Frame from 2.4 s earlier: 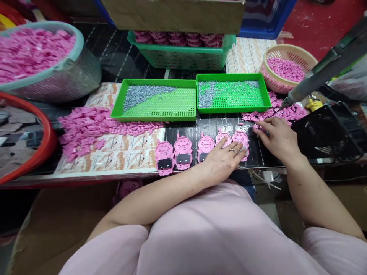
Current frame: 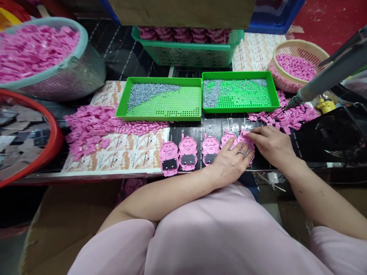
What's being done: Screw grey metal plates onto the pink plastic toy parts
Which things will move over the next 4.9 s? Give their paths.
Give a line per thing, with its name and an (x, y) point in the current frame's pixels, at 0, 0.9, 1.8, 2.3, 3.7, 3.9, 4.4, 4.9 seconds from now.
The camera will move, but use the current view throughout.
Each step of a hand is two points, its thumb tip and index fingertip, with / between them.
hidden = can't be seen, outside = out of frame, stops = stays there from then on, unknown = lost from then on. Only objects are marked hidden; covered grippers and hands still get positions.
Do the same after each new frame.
small pink plastic piece: hidden hidden (261, 137) (263, 140) (267, 128) (262, 134) (263, 133) (238, 136)
left hand: (249, 160)/(253, 151) (249, 159)/(252, 152) (240, 154)/(243, 146) (227, 163)/(232, 156) (227, 160)/(232, 156) (224, 159)/(227, 153) (210, 155)/(214, 149) (211, 165)/(216, 156)
right hand: (254, 137)/(247, 134) (246, 140)/(248, 138) (263, 137)/(261, 130) (266, 143)/(264, 141) (268, 130)/(268, 127) (266, 133)/(264, 132) (265, 135)/(263, 133) (242, 139)/(241, 136)

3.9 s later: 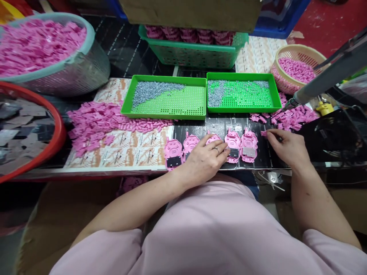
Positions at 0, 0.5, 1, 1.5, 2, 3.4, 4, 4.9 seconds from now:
small pink plastic piece: (264, 134) (264, 133) (242, 135) (211, 137) hidden hidden hidden hidden
small pink plastic piece: hidden hidden hidden hidden hidden (256, 124) (200, 140) (189, 139)
left hand: (228, 156)/(230, 151) (214, 153)/(217, 147) (215, 162)/(220, 154) (216, 162)/(220, 153) (217, 162)/(220, 154) (182, 148)/(189, 143) (196, 167)/(198, 155) (195, 165)/(199, 154)
right hand: (267, 133)/(265, 132) (266, 135)/(265, 133) (246, 138)/(245, 134) (215, 139)/(214, 138) (239, 123)/(238, 122) (263, 124)/(255, 122) (203, 142)/(203, 139) (194, 140)/(196, 135)

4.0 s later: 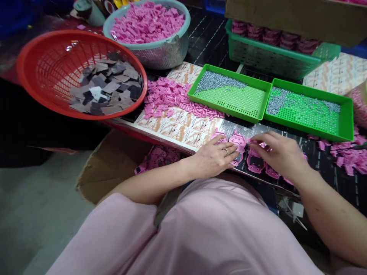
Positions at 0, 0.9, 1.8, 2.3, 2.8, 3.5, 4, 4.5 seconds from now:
grey electric screwdriver: outside outside outside outside hidden hidden hidden (359, 105)
small pink plastic piece: (248, 141) (236, 135) hidden hidden hidden hidden hidden hidden
small pink plastic piece: hidden hidden (310, 150) (318, 151) (313, 138) (219, 136) hidden hidden
left hand: (235, 164)/(240, 154) (235, 161)/(241, 153) (229, 152)/(235, 147) (219, 148)/(226, 144) (219, 159)/(222, 147) (219, 163)/(221, 149) (227, 161)/(223, 137) (226, 150)/(222, 128)
right hand: (252, 144)/(252, 140) (242, 138)/(242, 133) (316, 149)/(317, 146) (324, 151)/(320, 144) (314, 145)/(320, 134) (221, 139)/(221, 138) unknown

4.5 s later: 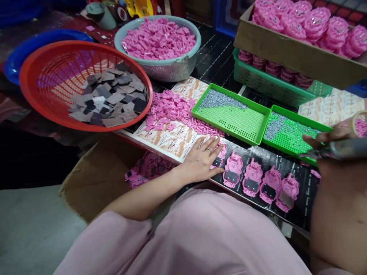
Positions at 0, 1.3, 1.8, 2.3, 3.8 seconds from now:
grey electric screwdriver: (347, 149) (286, 106) (260, 125) (261, 120) (270, 127)
right hand: (362, 127)/(341, 95) (253, 105)/(259, 101) (239, 121)/(239, 136) (233, 120)/(234, 112) (247, 119)/(245, 135)

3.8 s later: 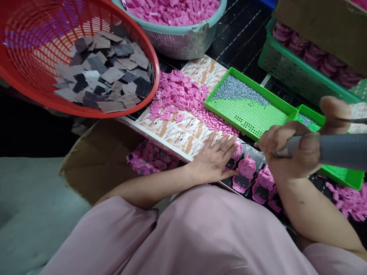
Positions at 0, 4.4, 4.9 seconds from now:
grey electric screwdriver: (333, 150) (364, 163) outside
left hand: (238, 173)/(237, 147) (250, 174)/(254, 151) (250, 175)/(252, 152)
right hand: (308, 137)/(284, 149) (299, 149)/(309, 134) (338, 101)/(316, 107)

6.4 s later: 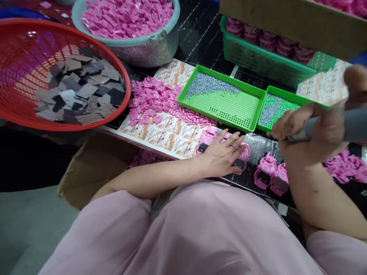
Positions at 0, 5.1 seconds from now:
left hand: (241, 170)/(246, 146) (263, 180)/(271, 159)

